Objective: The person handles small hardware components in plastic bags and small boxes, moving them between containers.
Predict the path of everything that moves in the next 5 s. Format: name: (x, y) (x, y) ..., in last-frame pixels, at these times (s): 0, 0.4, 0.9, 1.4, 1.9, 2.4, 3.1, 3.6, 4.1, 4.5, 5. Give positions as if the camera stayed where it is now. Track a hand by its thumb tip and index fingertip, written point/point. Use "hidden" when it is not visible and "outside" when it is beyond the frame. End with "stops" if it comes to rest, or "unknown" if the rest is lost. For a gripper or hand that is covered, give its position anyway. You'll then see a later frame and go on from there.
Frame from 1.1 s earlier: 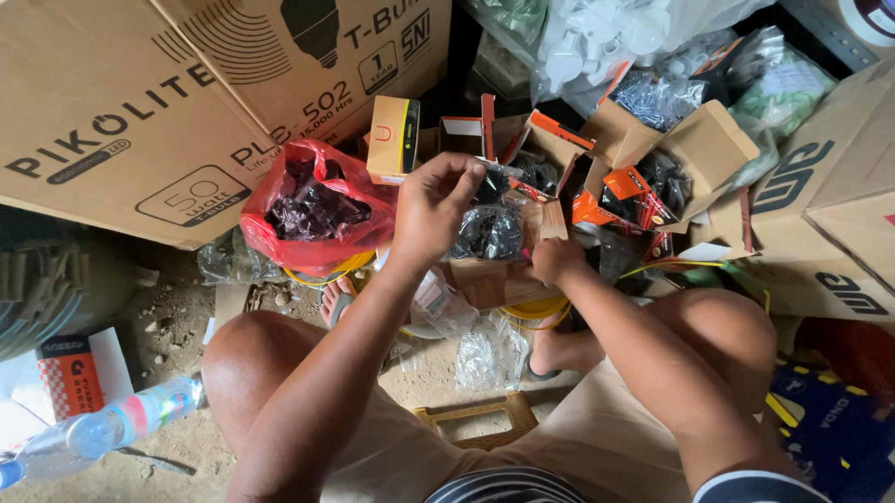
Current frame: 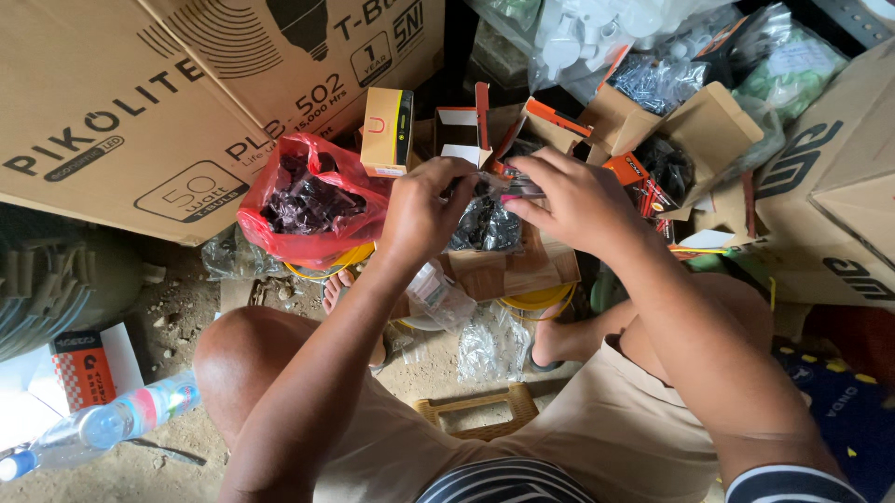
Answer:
small pink and metal stapler: (520, 193) (514, 198) (510, 195) (517, 189) (523, 197) (515, 202) (523, 178) (522, 161) (547, 141) (500, 230) (543, 155)
small clear packet of black hardware: (489, 186) (493, 193) (492, 193) (487, 187) (495, 195) (492, 205) (491, 199) (490, 177) (530, 155) (521, 160) (521, 160)
left hand: (475, 178)/(478, 171) (489, 183)/(492, 177) (492, 184)/(496, 178) (479, 181)/(482, 176) (491, 190)/(492, 182) (497, 192)/(505, 185) (482, 183)/(487, 179) (455, 170)/(455, 171) (526, 282)/(524, 262) (509, 293)/(507, 269) (496, 296)/(482, 278)
right hand: (506, 202)/(514, 163) (505, 213)/(518, 182) (504, 212)/(514, 184) (508, 192)/(508, 167) (508, 209)/(509, 175) (503, 216)/(509, 189) (517, 180)/(515, 168) (479, 186)/(508, 190) (527, 174)/(554, 169) (513, 242)/(526, 238) (532, 176)/(559, 175)

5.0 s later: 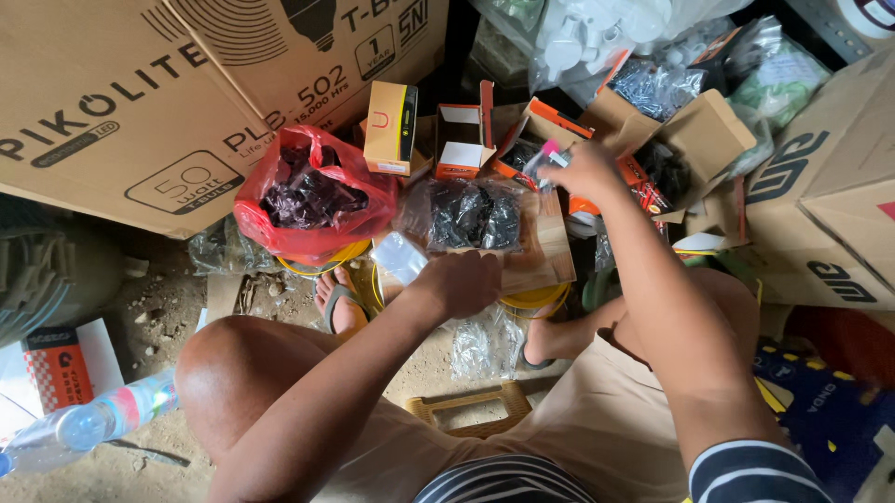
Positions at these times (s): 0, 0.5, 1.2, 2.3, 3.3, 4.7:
small pink and metal stapler: (555, 154) (529, 213) (528, 229) (536, 242) stops
left hand: (503, 293)/(487, 275) (482, 233)/(476, 213) (468, 198)/(464, 171) (437, 202)/(432, 173) (428, 198)/(421, 174) (477, 142)/(472, 145)
right hand: (539, 174)/(564, 175) (528, 219)/(539, 223) (532, 232)/(544, 233) (435, 238)/(442, 237) (424, 246)/(417, 229) (503, 131)/(505, 128)

